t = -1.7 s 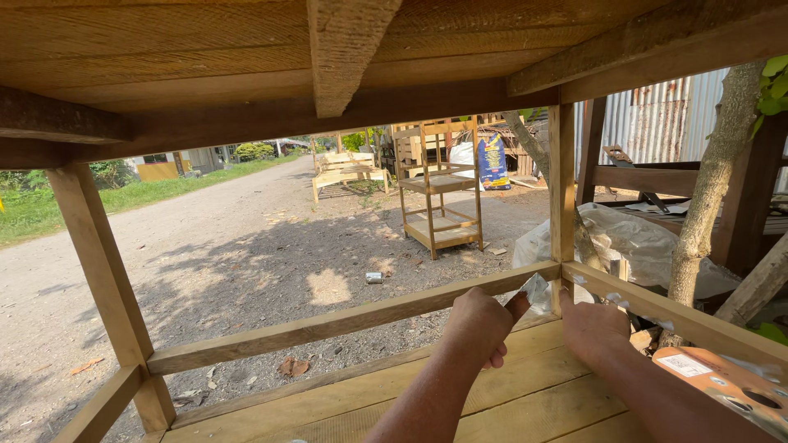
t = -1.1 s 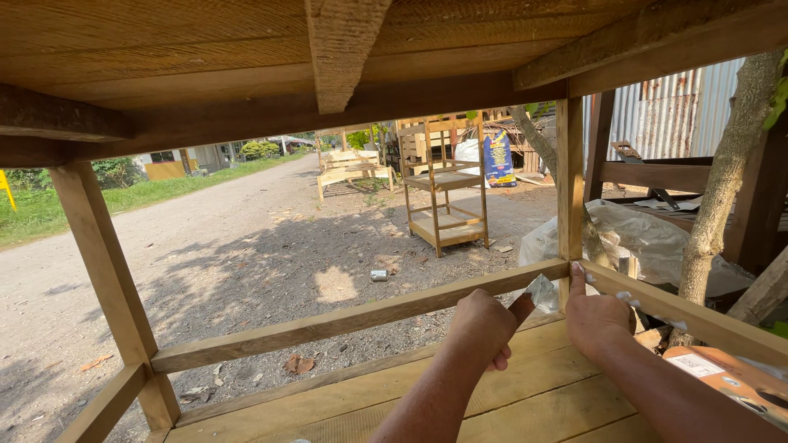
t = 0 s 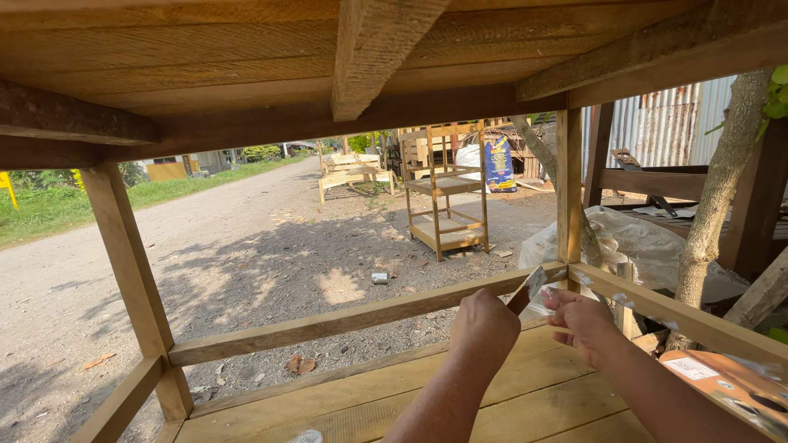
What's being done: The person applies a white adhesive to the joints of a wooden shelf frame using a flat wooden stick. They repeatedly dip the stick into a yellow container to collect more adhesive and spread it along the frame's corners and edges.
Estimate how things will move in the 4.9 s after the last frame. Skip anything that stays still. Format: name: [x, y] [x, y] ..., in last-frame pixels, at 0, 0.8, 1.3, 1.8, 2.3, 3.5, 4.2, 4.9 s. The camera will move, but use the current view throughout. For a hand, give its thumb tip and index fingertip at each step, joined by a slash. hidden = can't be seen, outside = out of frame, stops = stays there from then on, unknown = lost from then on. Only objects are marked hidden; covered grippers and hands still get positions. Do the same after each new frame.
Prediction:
flat reddish-brown wooden stick: [520, 299] [386, 407] [387, 408] [397, 381] [388, 370] [383, 391] [358, 407] [356, 415]
left hand: [503, 311]/[499, 317] [509, 349]/[512, 335] [504, 356]/[506, 340] [505, 341]/[502, 333] [485, 327]/[487, 317] [488, 341]/[488, 330] [469, 353]/[471, 340] [468, 358]/[471, 344]
right hand: [557, 313]/[547, 292] [593, 338]/[552, 302] [588, 339]/[546, 301] [575, 330]/[558, 288] [549, 320]/[566, 273] [561, 313]/[564, 290] [548, 334]/[556, 294] [539, 338]/[563, 288]

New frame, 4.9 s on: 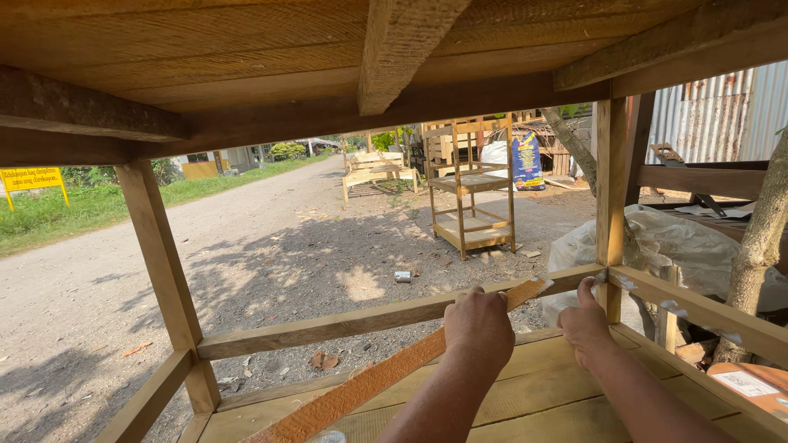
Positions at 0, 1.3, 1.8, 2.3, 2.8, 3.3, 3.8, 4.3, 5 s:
flat reddish-brown wooden stick: [400, 364] [414, 415] [402, 416] [400, 403] [424, 409] [418, 395] [402, 393] [412, 396] [409, 405]
left hand: [496, 322]/[499, 311] [516, 343]/[521, 339] [508, 348]/[508, 344] [506, 351]/[508, 353] [524, 356]/[524, 358] [512, 344]/[512, 344] [495, 341]/[497, 342] [506, 347]/[507, 347] [504, 353]/[504, 350]
right hand: [562, 314]/[587, 270] [588, 334]/[579, 296] [591, 328]/[574, 286] [597, 338]/[560, 299] [616, 342]/[598, 317] [604, 338]/[601, 295] [585, 337]/[591, 297] [579, 344]/[577, 300] [567, 361]/[561, 308]

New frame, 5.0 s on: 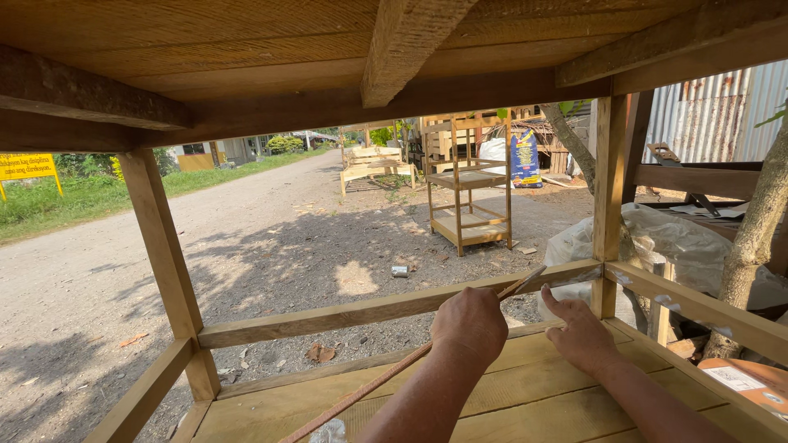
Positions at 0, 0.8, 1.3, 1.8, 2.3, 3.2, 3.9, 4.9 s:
flat reddish-brown wooden stick: [406, 362] [407, 365] [405, 374] [412, 393] [435, 389] [567, 344] [583, 381] [517, 299]
left hand: [489, 317]/[490, 316] [493, 317]/[494, 317] [497, 322]/[497, 320] [513, 335]/[512, 333] [529, 331]/[525, 328] [542, 376]/[536, 373] [564, 417]/[553, 420] [499, 333]/[496, 336]
right hand: [548, 333]/[545, 286] [582, 320]/[595, 272] [563, 327]/[567, 274] [558, 345]/[553, 293] [581, 335]/[586, 280] [600, 349]/[589, 309] [623, 392]/[568, 350] [572, 329]/[583, 279]

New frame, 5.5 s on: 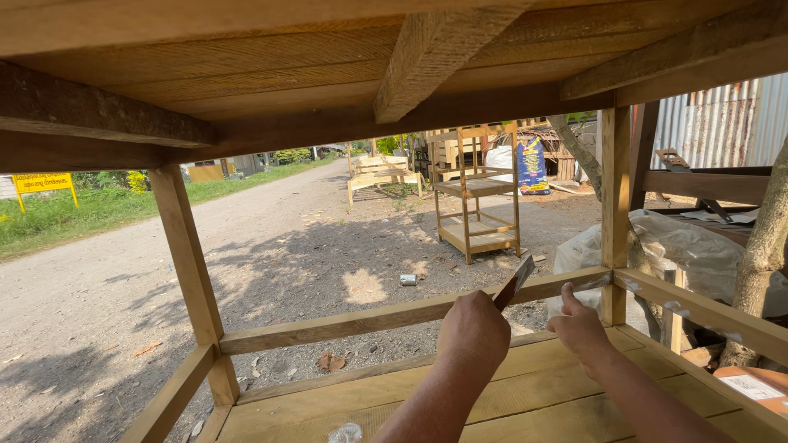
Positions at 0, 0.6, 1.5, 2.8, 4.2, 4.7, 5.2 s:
flat reddish-brown wooden stick: [507, 292] [490, 299] [487, 287] hidden hidden hidden hidden
left hand: [491, 323]/[489, 326] [475, 328]/[473, 331] [472, 313]/[471, 314] unknown
right hand: [547, 322]/[565, 280] [564, 340]/[547, 294] [524, 292]/[525, 274] unknown

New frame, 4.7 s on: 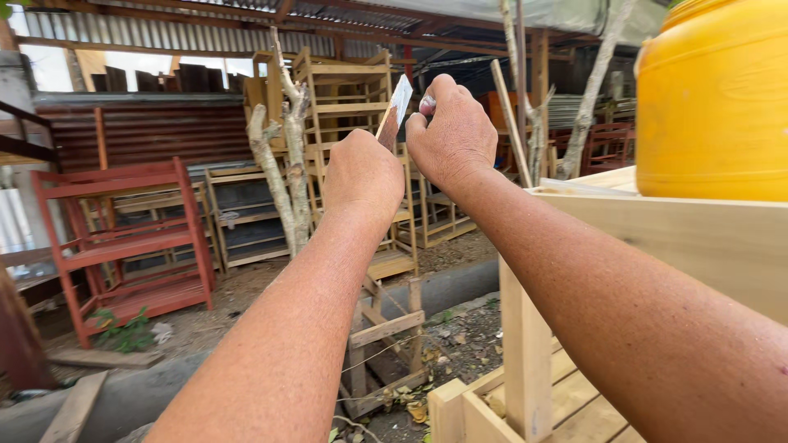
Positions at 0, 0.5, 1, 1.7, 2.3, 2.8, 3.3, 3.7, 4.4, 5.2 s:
flat reddish-brown wooden stick: [388, 128] [517, 66] [524, 76] [508, 98] [490, 108] [404, 247] [290, 303] [283, 274] [218, 380] outside
yellow plastic container: [720, 105] [720, 105] [637, 121] [626, 127] [622, 117] [507, 143] [404, 165] [346, 311] outside outside
left hand: [378, 152]/[377, 158] [511, 90]/[504, 98] [513, 104]/[508, 106] [501, 125]/[494, 124] [483, 133]/[478, 133] [441, 110]/[436, 113] [315, 175]/[312, 174] [284, 285]/[279, 293] [228, 405]/[218, 410] outside
right hand: [422, 118]/[432, 108] [551, 74]/[566, 41] [584, 59]/[613, 2] [575, 40]/[619, 15] [557, 32]/[602, 17] unknown

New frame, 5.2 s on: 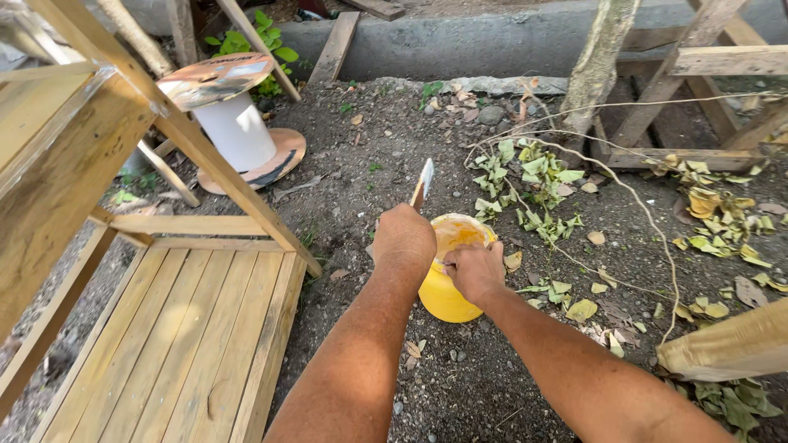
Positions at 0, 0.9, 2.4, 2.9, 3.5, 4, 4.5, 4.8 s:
flat reddish-brown wooden stick: [419, 194] [327, 345] [344, 212] [351, 212] [358, 197] [326, 214] [310, 289] [304, 347]
yellow plastic container: [456, 271] [476, 267] stops
left hand: [414, 217]/[411, 220] [444, 250]/[436, 249] [472, 261]/[467, 258] [474, 262]/[469, 257] [488, 256]/[482, 251] [480, 244]/[469, 237] [471, 233]/[436, 224] [427, 245]/[408, 262]
right hand: [443, 266]/[444, 262] [470, 190]/[472, 190] [480, 211]/[474, 211] [476, 194]/[478, 201] [472, 198]/[471, 203] [460, 204]/[460, 211] [478, 173]/[477, 179] [483, 168]/[484, 180]

